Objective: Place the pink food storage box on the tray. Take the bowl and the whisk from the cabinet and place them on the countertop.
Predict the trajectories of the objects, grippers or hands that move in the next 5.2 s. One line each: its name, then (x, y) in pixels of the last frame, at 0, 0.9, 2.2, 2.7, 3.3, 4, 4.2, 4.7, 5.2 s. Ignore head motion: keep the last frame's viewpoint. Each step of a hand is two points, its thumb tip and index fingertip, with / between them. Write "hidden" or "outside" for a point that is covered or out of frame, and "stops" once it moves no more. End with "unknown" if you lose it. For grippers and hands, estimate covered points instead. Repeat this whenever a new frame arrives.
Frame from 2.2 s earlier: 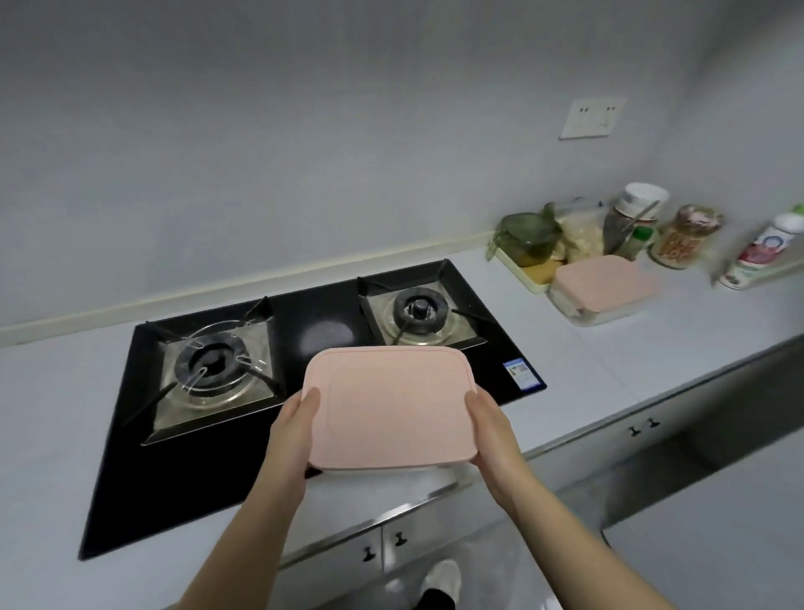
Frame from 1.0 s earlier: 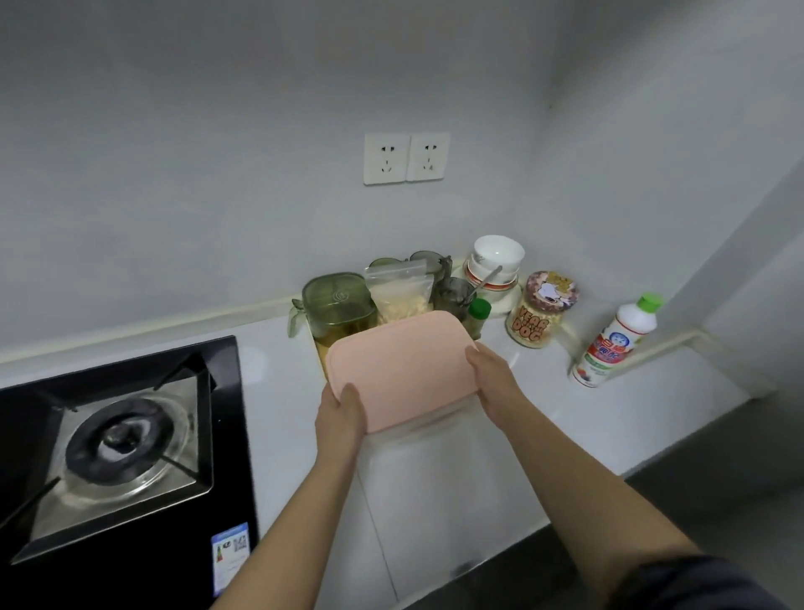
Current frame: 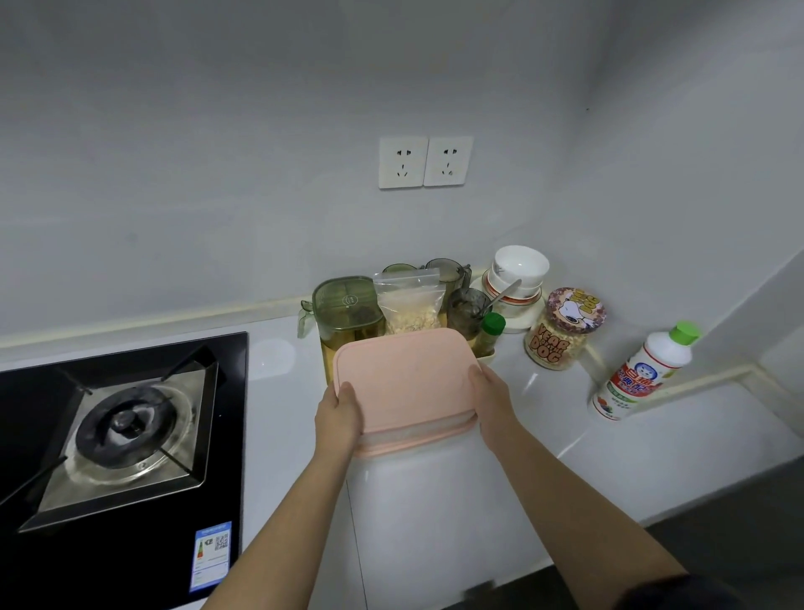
pink-lidded food storage box: (407, 381) (426, 393) stops
left hand: (340, 383)/(340, 381) (335, 411)/(336, 372) unknown
right hand: (475, 370)/(462, 363) (493, 400)/(500, 356) unknown

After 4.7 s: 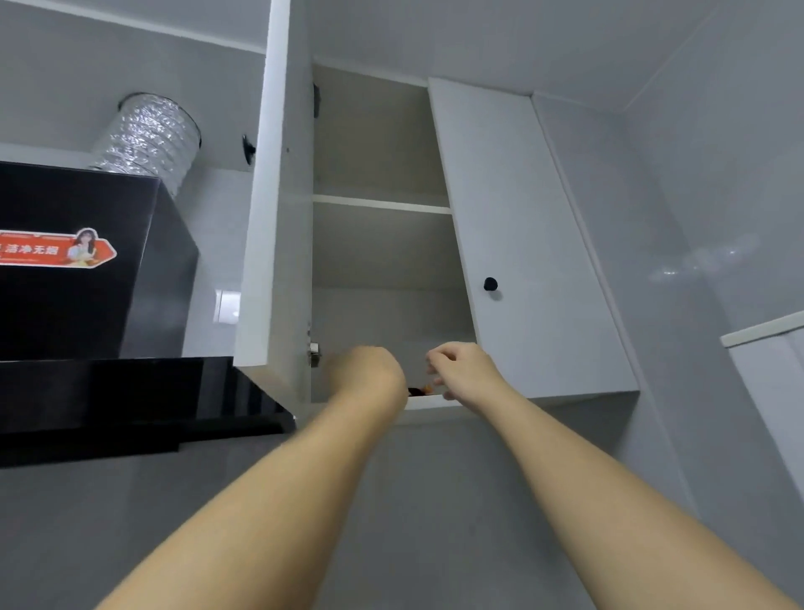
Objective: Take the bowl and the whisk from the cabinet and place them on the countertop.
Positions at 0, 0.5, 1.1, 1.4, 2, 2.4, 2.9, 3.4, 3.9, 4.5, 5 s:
white floral bowl: hidden (377, 377) (374, 361) (361, 359) (371, 349) (373, 332) (386, 420) hidden hidden hidden hidden
wire whisk with orange handle: hidden (425, 388) (425, 388) (427, 386) (423, 356) (430, 341) (460, 411) outside hidden hidden hidden
left hand: (380, 384)/(378, 382) (360, 362)/(354, 373) (369, 347)/(358, 353) (357, 346)/(351, 352) (366, 336)/(356, 344) (366, 321)/(356, 329) (363, 408)/(371, 416) unknown
right hand: (436, 359)/(425, 373) (398, 347)/(401, 349) (400, 356)/(394, 359) (410, 375)/(416, 379) (430, 375)/(426, 379) (435, 353)/(433, 349) (458, 429)/(455, 445) outside unknown

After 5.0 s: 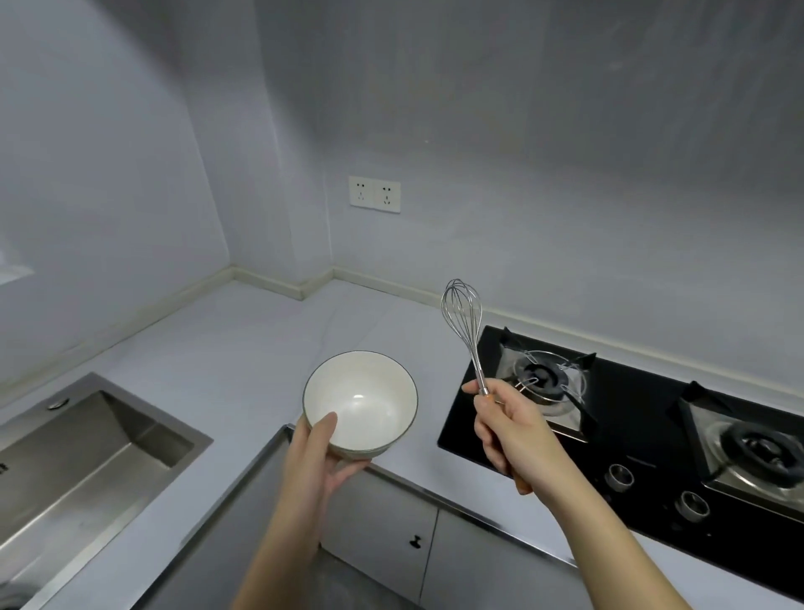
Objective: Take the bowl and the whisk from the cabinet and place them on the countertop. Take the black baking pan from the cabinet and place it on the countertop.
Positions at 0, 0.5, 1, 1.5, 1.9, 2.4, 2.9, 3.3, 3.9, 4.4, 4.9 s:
white floral bowl: (361, 402) (309, 347) (276, 341) (267, 322) (261, 317) (262, 316) (261, 318) (261, 318) hidden hidden hidden
wire whisk with orange handle: (480, 377) (393, 325) (318, 325) (287, 318) (281, 317) (280, 314) (281, 316) (281, 316) hidden hidden hidden
left hand: (336, 416)/(335, 397) (292, 357)/(294, 344) (256, 351)/(262, 345) (243, 333)/(250, 328) (240, 326)/(245, 321) (241, 323)/(244, 334) (290, 332)/(294, 336) (431, 348)/(440, 344) outside unknown
right hand: (477, 395)/(461, 393) (393, 338)/(382, 337) (327, 330)/(323, 336) (295, 316)/(295, 326) (285, 311)/(285, 319) (280, 310)/(290, 311) (331, 309)/(338, 295) (493, 354)/(500, 330) outside unknown

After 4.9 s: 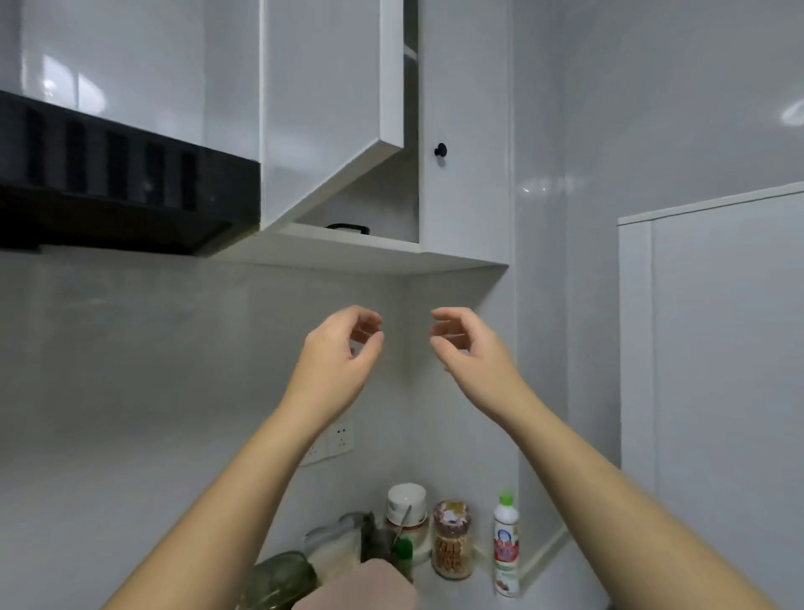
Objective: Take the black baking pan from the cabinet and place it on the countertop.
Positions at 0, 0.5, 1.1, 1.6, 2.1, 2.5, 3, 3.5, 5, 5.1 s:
white cabinet door with black knob: (329, 88) (329, 88) (329, 88) (329, 88) (329, 88) (329, 88) (329, 88) (329, 88) outside outside
round black baking pan: (348, 229) (348, 229) (359, 232) (347, 225) (340, 221) (344, 199) (386, 159) (451, 179) (239, 395) (242, 388)
left hand: (377, 335)/(384, 326) (369, 228)/(367, 220) (358, 223)/(342, 223) (343, 202)/(329, 204) (336, 198)/(319, 199) (344, 211)/(334, 193) (348, 198)/(368, 165) (381, 217)/(400, 173) (96, 435)/(117, 401) (101, 423)/(120, 389)
right hand: (433, 341)/(429, 317) (417, 234)/(412, 225) (394, 220)/(397, 217) (388, 209)/(382, 213) (357, 214)/(354, 221) (361, 190)/(355, 187) (432, 160)/(428, 153) (482, 210)/(474, 192) (364, 107)/(380, 108) (374, 119)/(373, 129)

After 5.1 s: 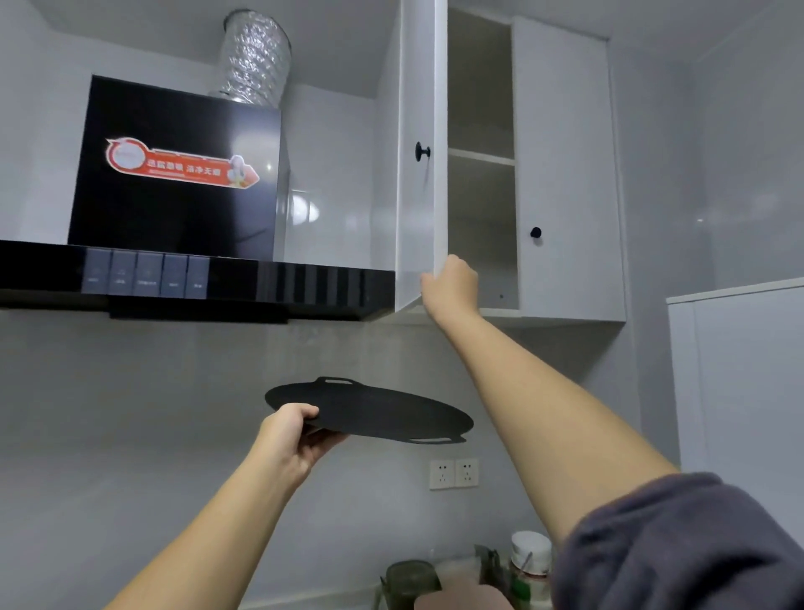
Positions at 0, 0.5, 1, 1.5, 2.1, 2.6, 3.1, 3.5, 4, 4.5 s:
white cabinet door with black knob: (422, 151) (463, 170) (477, 191) (472, 209) (464, 220) (463, 237) (463, 237) hidden hidden hidden
round black baking pan: (369, 410) (436, 406) (467, 385) (454, 378) (438, 383) (412, 414) (273, 513) outside outside outside
left hand: (318, 417)/(325, 404) (393, 409)/(399, 400) (428, 387)/(434, 380) (423, 378)/(428, 373) (408, 383)/(413, 378) (381, 416)/(382, 411) (220, 535)/(230, 522) outside outside outside
right hand: (433, 273)/(436, 274) (505, 279)/(511, 276) (542, 302)/(540, 310) (538, 309)/(533, 316) (520, 315)/(523, 319) (474, 365)/(477, 371) (350, 494)/(354, 471) outside outside outside

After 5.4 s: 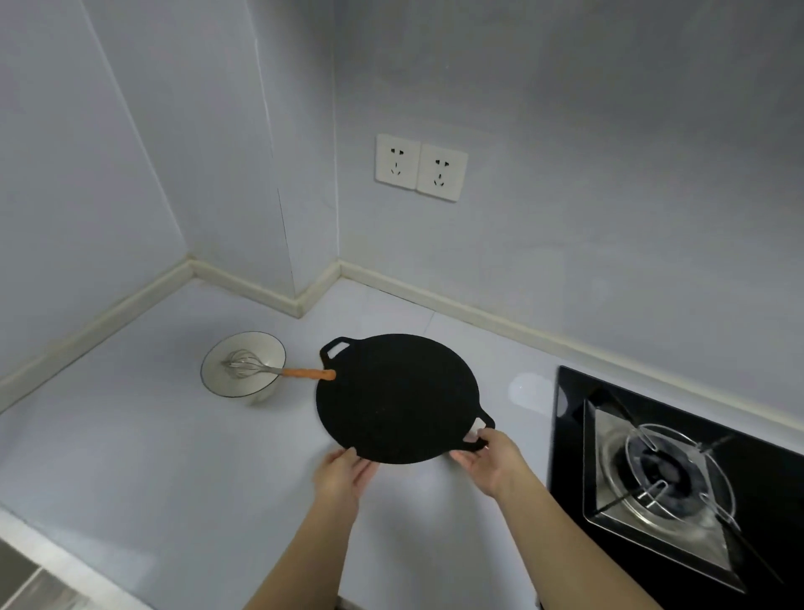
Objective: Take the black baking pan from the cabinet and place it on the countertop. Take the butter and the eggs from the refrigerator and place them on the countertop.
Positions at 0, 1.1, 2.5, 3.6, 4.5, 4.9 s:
left hand: (358, 452)/(358, 446) (409, 475)/(413, 484) outside unknown
right hand: (467, 442)/(466, 434) (494, 462)/(484, 458) unknown

